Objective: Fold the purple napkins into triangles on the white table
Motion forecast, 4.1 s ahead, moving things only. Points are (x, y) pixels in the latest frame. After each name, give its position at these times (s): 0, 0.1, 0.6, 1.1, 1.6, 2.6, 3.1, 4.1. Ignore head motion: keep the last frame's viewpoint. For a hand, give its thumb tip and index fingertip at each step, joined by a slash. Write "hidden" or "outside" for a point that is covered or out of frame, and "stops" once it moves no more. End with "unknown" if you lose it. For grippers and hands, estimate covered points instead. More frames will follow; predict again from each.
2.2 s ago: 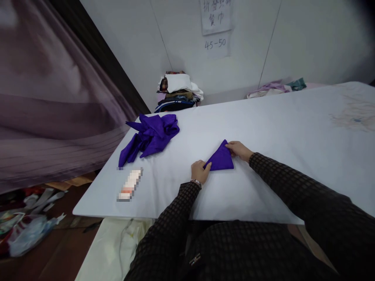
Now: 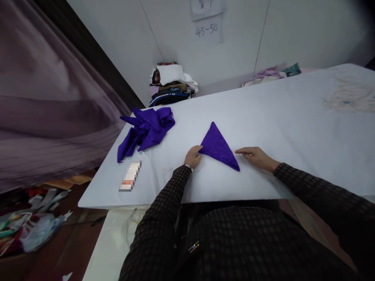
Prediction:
left hand: (199, 155)/(204, 147) (200, 155)/(204, 148) (201, 152)/(205, 151) (201, 153)/(204, 151) (200, 152)/(204, 151) (205, 155)/(204, 152) (202, 154)/(204, 153) (208, 152)/(201, 151)
right hand: (242, 155)/(235, 153) (243, 157)/(238, 155) (236, 167)/(237, 165) (239, 167)/(237, 167) (239, 169)/(233, 167) (242, 168)/(236, 171) (239, 167)/(231, 167) (219, 159)/(220, 146)

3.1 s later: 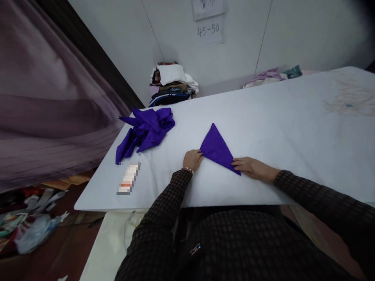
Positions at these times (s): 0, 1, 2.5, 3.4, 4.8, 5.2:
left hand: (202, 157)/(204, 155) (208, 154)/(201, 153) (217, 147)/(210, 139) unknown
right hand: (240, 170)/(233, 171) (220, 162)/(221, 148) (212, 140)/(212, 132) (229, 182)/(224, 165) (227, 152)/(228, 157) (214, 140)/(216, 142)

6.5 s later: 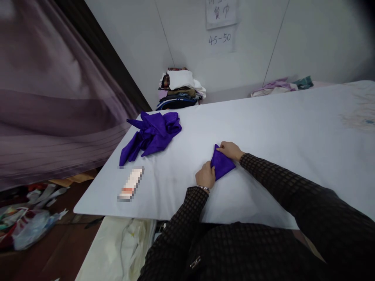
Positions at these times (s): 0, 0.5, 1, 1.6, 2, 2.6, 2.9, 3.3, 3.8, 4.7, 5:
left hand: (213, 167)/(211, 163) (213, 167)/(210, 164) (213, 167)/(211, 167) (212, 166)/(211, 169) (212, 166)/(211, 169) (214, 166)/(211, 168) (215, 167)/(211, 167) (214, 167)/(211, 167) (215, 167)/(213, 161) (213, 163)/(212, 160) (213, 145)/(217, 146)
right hand: (217, 149)/(220, 150) (216, 147)/(219, 148) (217, 147)/(217, 148) (216, 145)/(217, 147) (218, 147)/(213, 144) (221, 147)/(216, 147) stops

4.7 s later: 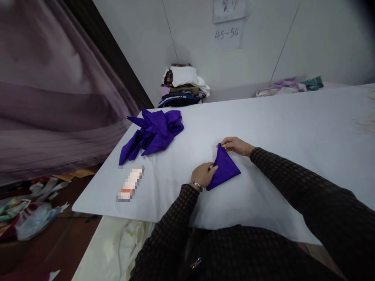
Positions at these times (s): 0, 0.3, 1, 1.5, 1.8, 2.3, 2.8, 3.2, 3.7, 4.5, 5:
left hand: (216, 165)/(215, 162) (217, 147)/(220, 148) (221, 146)/(221, 150) (222, 147)/(223, 149) (223, 149)/(224, 149) (223, 149)/(222, 150) (213, 160)/(212, 163) (212, 186)/(209, 178) (210, 187)/(205, 183) (210, 184)/(211, 184) (209, 185)/(211, 184)

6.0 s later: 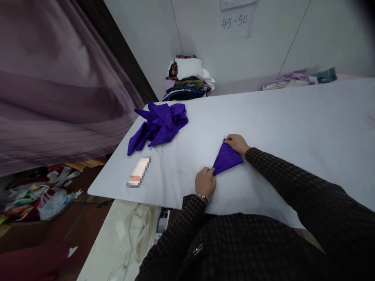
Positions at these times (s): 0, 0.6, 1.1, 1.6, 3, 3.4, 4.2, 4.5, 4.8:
purple cloth napkin: (226, 159) (229, 158) (228, 156) (226, 153) (226, 156) (227, 156) (247, 162) (243, 158) (244, 160)
left hand: (211, 176)/(215, 169) (237, 171)/(229, 155) (236, 173)/(228, 155) (236, 173)/(229, 154) (240, 171)/(226, 155) (237, 169)/(227, 155) (250, 175)/(246, 167) (240, 169)/(243, 166) (232, 153)/(229, 156)
right hand: (225, 141)/(225, 142) (224, 141)/(227, 142) (225, 150)/(223, 140) (213, 163)/(215, 148) (235, 158)/(236, 149) (235, 159)/(234, 150) (252, 149)/(249, 142) (240, 171)/(240, 157) (238, 181)/(240, 162)

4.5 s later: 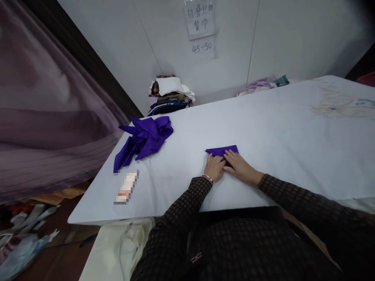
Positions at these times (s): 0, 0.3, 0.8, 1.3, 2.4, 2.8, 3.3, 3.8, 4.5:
purple cloth napkin: (226, 155) (227, 156) (229, 155) (229, 157) (224, 165) (225, 165) (230, 164) (231, 167) (234, 166)
left hand: (225, 165)/(227, 163) (216, 152)/(215, 155) (229, 148)/(225, 142) (221, 141)/(216, 137) (214, 160)/(211, 162) (214, 161)/(210, 163) (233, 168)/(228, 154) (237, 177)/(233, 159) unknown
right hand: (225, 167)/(223, 154) (225, 176)/(224, 159) (224, 177)/(224, 159) (236, 189)/(233, 171) (224, 173)/(221, 159) (217, 174)/(218, 158) (221, 176)/(218, 158) (263, 179)/(255, 168) (251, 175)/(245, 169)

